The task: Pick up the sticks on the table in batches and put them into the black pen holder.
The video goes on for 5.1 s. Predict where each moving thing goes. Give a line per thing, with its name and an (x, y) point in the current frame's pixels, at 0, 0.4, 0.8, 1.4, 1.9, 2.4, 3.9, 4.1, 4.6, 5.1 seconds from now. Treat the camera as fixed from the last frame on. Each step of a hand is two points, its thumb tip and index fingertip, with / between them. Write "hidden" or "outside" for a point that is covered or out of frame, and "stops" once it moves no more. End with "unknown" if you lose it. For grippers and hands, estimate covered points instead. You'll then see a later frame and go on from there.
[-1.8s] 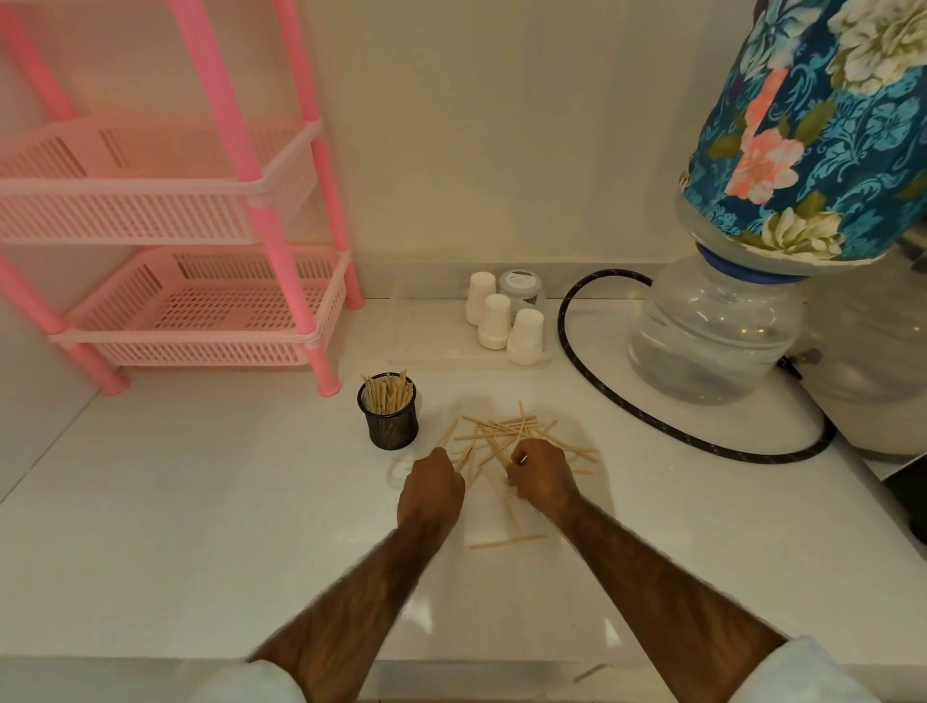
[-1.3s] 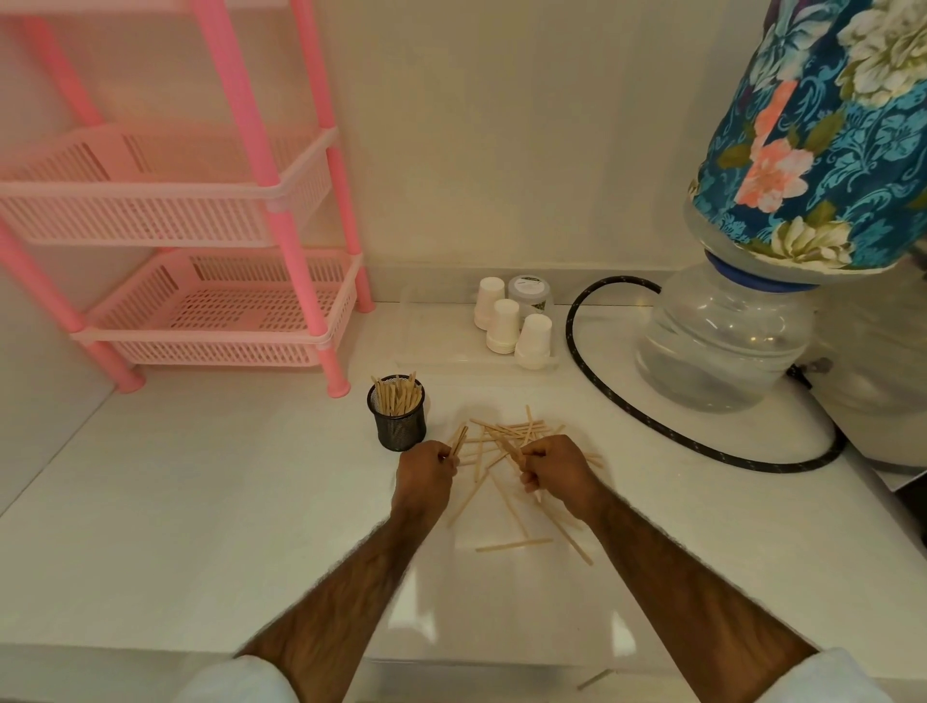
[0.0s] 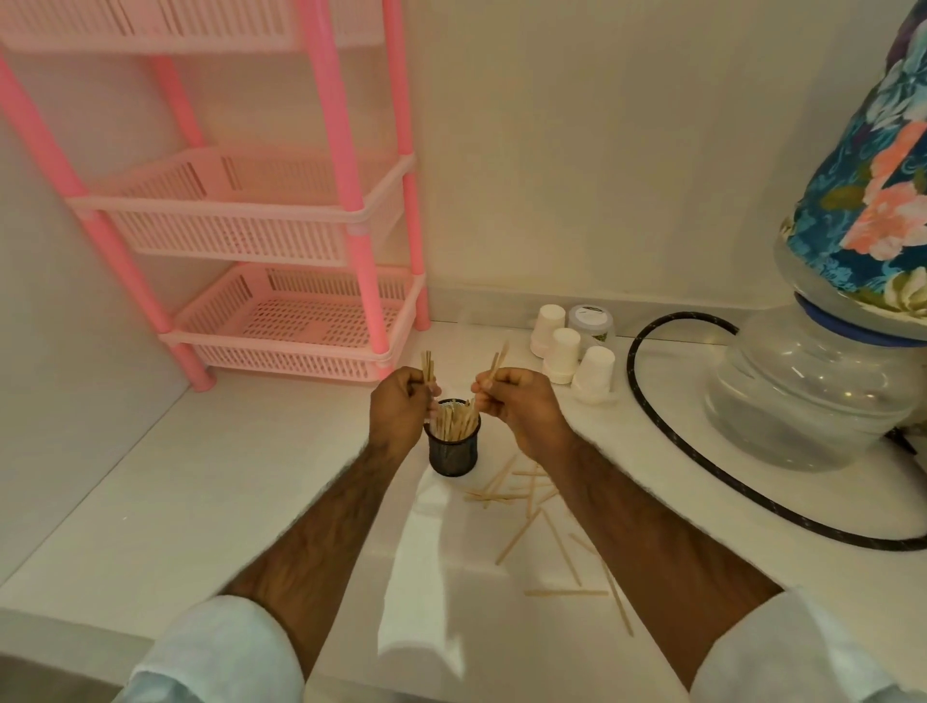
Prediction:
bunch of wooden sticks: (430, 384) (440, 395) (443, 419) hidden hidden hidden hidden hidden hidden hidden
bunch of wooden sticks: (488, 380) (462, 394) (457, 419) hidden hidden hidden hidden hidden hidden hidden
left hand: (417, 395)/(430, 391) (434, 390)/(439, 394) (434, 370)/(445, 387) (517, 461)/(509, 464) (541, 513)/(522, 486) (581, 601)/(544, 507) (517, 510)/(517, 511) (516, 515)/(517, 513) (513, 521)/(512, 514) (542, 515)/(521, 510)
right hand: (483, 388)/(477, 383) (459, 391)/(455, 393) (468, 374)/(460, 385) (602, 443)/(591, 440) (647, 523)/(636, 515) (611, 521)/(611, 526) (577, 504)/(567, 501) (575, 507)/(563, 505) (637, 491)/(631, 493) (592, 503)/(613, 515)

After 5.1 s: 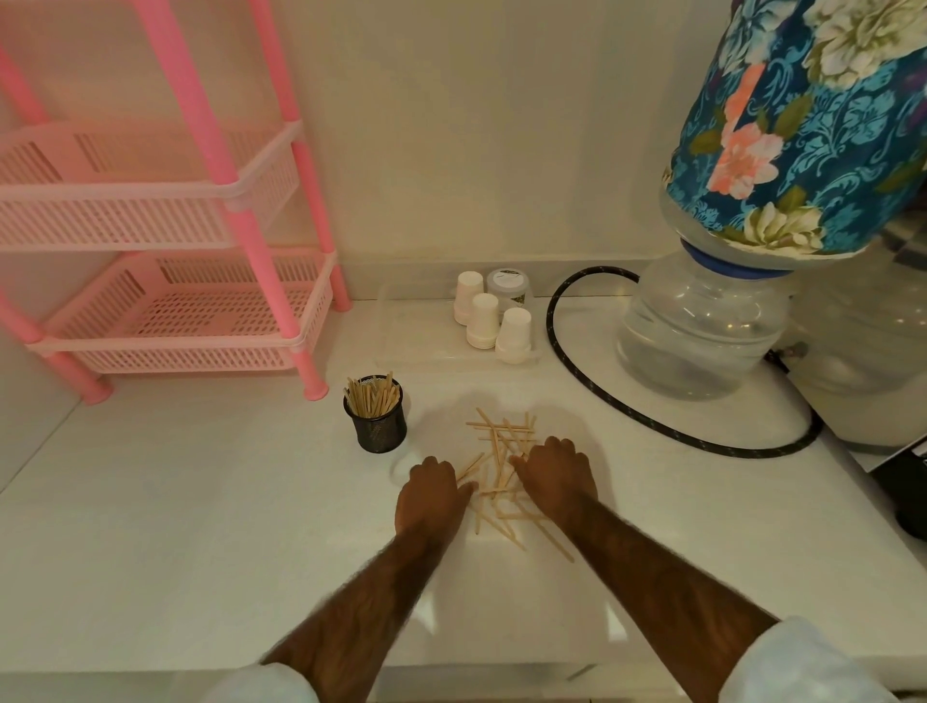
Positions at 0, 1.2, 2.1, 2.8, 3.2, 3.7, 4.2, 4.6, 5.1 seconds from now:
bunch of wooden sticks: hidden (468, 481) (473, 454) (475, 426) (463, 418) (349, 373) (345, 362) (356, 362) (366, 391)
bunch of wooden sticks: hidden (507, 462) (506, 451) (482, 429) (485, 412) (427, 367) (383, 344) (379, 360) (379, 386)
left hand: (470, 475)/(451, 474) (456, 478)/(456, 471) (462, 457)/(470, 455) (477, 436)/(490, 435) (460, 429)/(473, 434) (335, 389)/(353, 380) (334, 378)/(350, 373) (347, 352)/(354, 349) (345, 371)/(355, 361)
right hand: (516, 457)/(537, 465) (527, 463)/(522, 462) (517, 460)/(516, 468) (483, 439)/(489, 458) (499, 430)/(490, 437) (428, 369)/(421, 364) (387, 353)/(378, 348) (387, 352)/(377, 354) (377, 355)/(378, 357)

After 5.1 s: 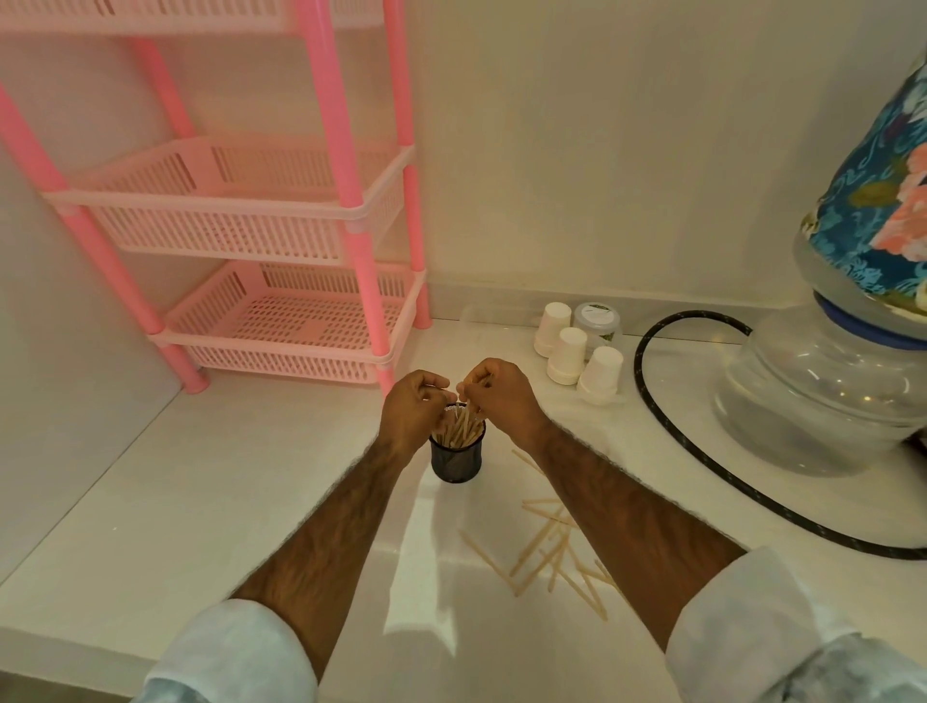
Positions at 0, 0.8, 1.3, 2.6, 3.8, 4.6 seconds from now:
left hand: (434, 398)/(444, 388) (459, 467)/(459, 479) (499, 559)/(498, 567) (541, 531)/(536, 529) (534, 544)/(536, 533) (529, 537)/(530, 535)
right hand: (468, 385)/(469, 387) (556, 416)/(545, 408) (662, 572)/(658, 555) (612, 564)/(601, 559) (623, 576)/(610, 567) (621, 560)/(599, 547)

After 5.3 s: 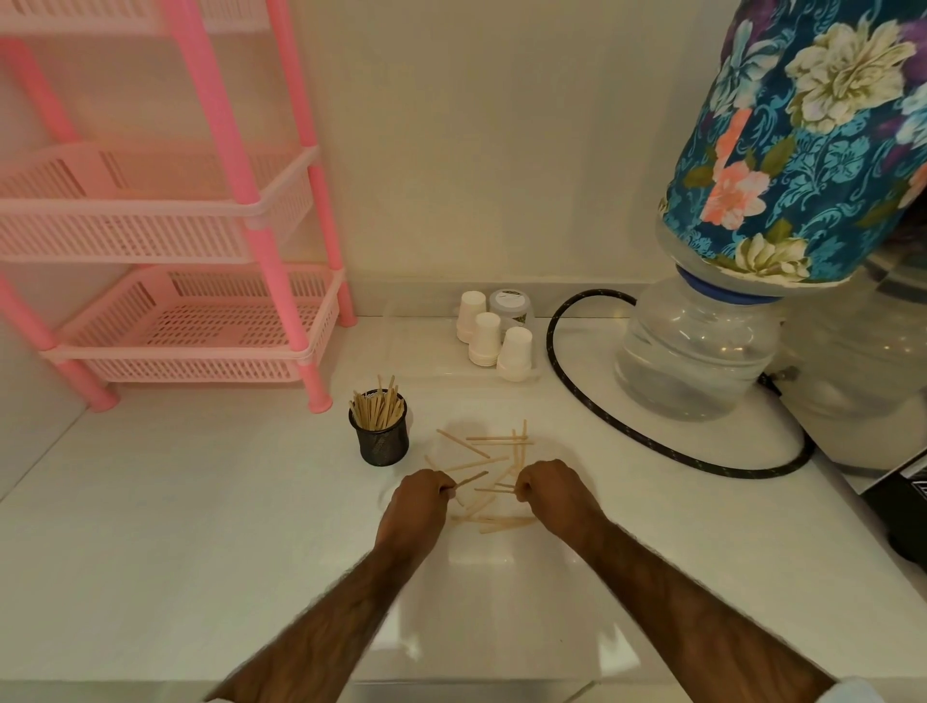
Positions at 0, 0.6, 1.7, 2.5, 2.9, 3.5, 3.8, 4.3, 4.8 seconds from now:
bunch of wooden sticks: (458, 484) (441, 459) (357, 372) (366, 400) hidden hidden hidden hidden hidden
bunch of wooden sticks: (511, 488) (517, 458) (409, 367) (378, 398) hidden hidden hidden hidden hidden
left hand: (443, 485)/(454, 486) (437, 467)/(443, 463) (359, 389)/(361, 383) (355, 365)/(365, 374) (417, 415)/(419, 425) (458, 460)/(480, 426) (462, 465)/(474, 442) (480, 489)/(471, 484) (491, 514)/(478, 502)
right hand: (532, 492)/(519, 496) (513, 466)/(506, 461) (402, 382)/(397, 379) (384, 362)/(377, 375) (476, 390)/(470, 394) (541, 450)/(510, 422) (550, 453)/(523, 433) (559, 501)/(551, 499) (534, 497)/(517, 490)

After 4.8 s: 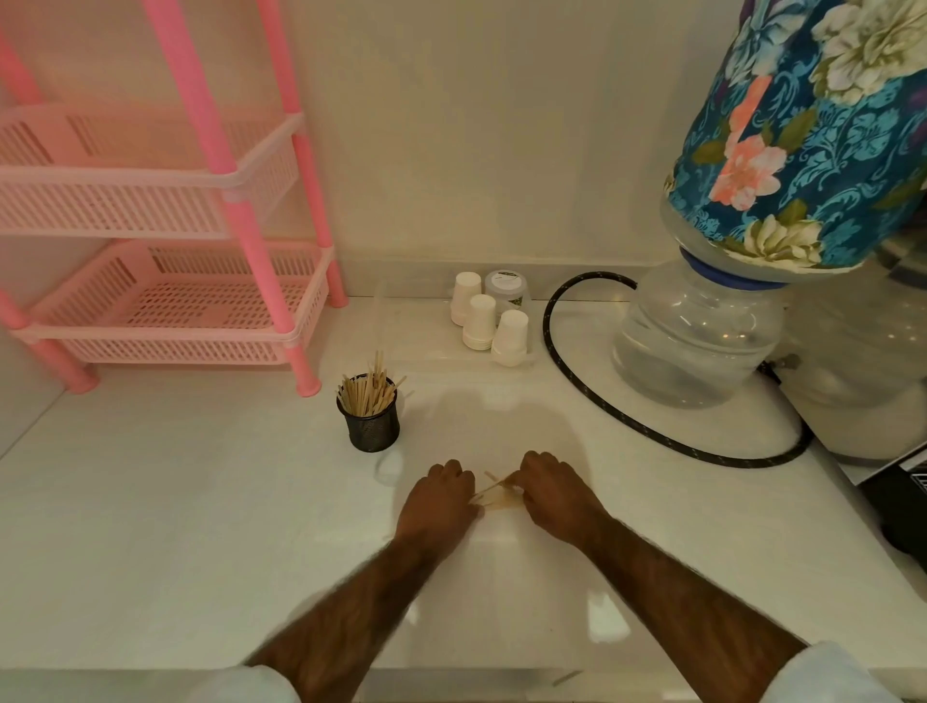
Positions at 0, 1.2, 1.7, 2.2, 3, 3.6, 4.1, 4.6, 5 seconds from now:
bunch of wooden sticks: (474, 500) (467, 498) (453, 499) (444, 504) (446, 509) (446, 509) (449, 489) (427, 435) (347, 367)
bunch of wooden sticks: (507, 488) (502, 493) (500, 496) (496, 497) (501, 503) (509, 499) (515, 474) (514, 438) (458, 386)
left hand: (483, 502)/(469, 490) (457, 486)/(455, 492) (455, 499)/(447, 477) (439, 532)/(433, 483) (435, 495)/(435, 499) (429, 504)/(428, 509) (427, 492)/(432, 474) (411, 462)/(428, 458) (347, 389)/(358, 384)
right hand: (526, 485)/(510, 477) (509, 495)/(511, 487) (516, 500)/(522, 503) (503, 499)/(512, 490) (521, 496)/(522, 504) (530, 494)/(524, 498) (539, 478)/(527, 485) (529, 447)/(514, 453) (463, 383)/(451, 382)

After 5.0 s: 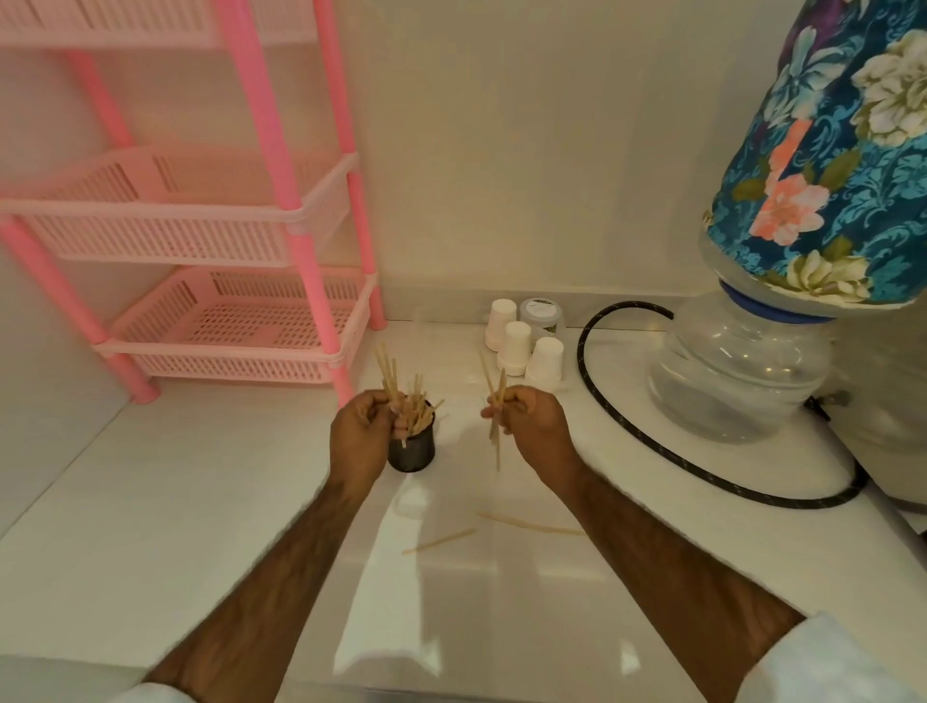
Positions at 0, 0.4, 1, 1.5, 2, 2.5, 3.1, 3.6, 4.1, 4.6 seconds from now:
bunch of wooden sticks: (391, 388) (382, 353) (401, 363) (404, 358) (406, 407) hidden hidden hidden hidden hidden
bunch of wooden sticks: (497, 410) (424, 359) (421, 389) (418, 402) (417, 408) hidden hidden hidden hidden hidden
thin wooden stick: (439, 541) (439, 541) (439, 541) (439, 541) (439, 541) (439, 541) (456, 539) (453, 485) (385, 409) (383, 384)
thin wooden stick: (530, 526) (530, 526) (530, 526) (530, 526) (530, 526) (530, 526) (512, 529) (551, 480) (474, 412) (426, 371)
left hand: (390, 409)/(401, 405) (378, 363)/(388, 357) (394, 386)/(403, 383) (400, 373)/(406, 371) (395, 386)/(406, 386) (453, 505)/(440, 501) (444, 529)/(446, 528) (448, 495)/(462, 488) (375, 411)/(378, 403) (373, 383)/(380, 376)
right hand: (501, 407)/(490, 406) (431, 352)/(419, 348) (422, 386)/(415, 389) (413, 378)/(414, 386) (421, 389)/(419, 398) (515, 456)/(517, 462) (527, 520)/(525, 522) (553, 479)/(542, 469) (470, 401)/(463, 376) (429, 367)/(415, 361)

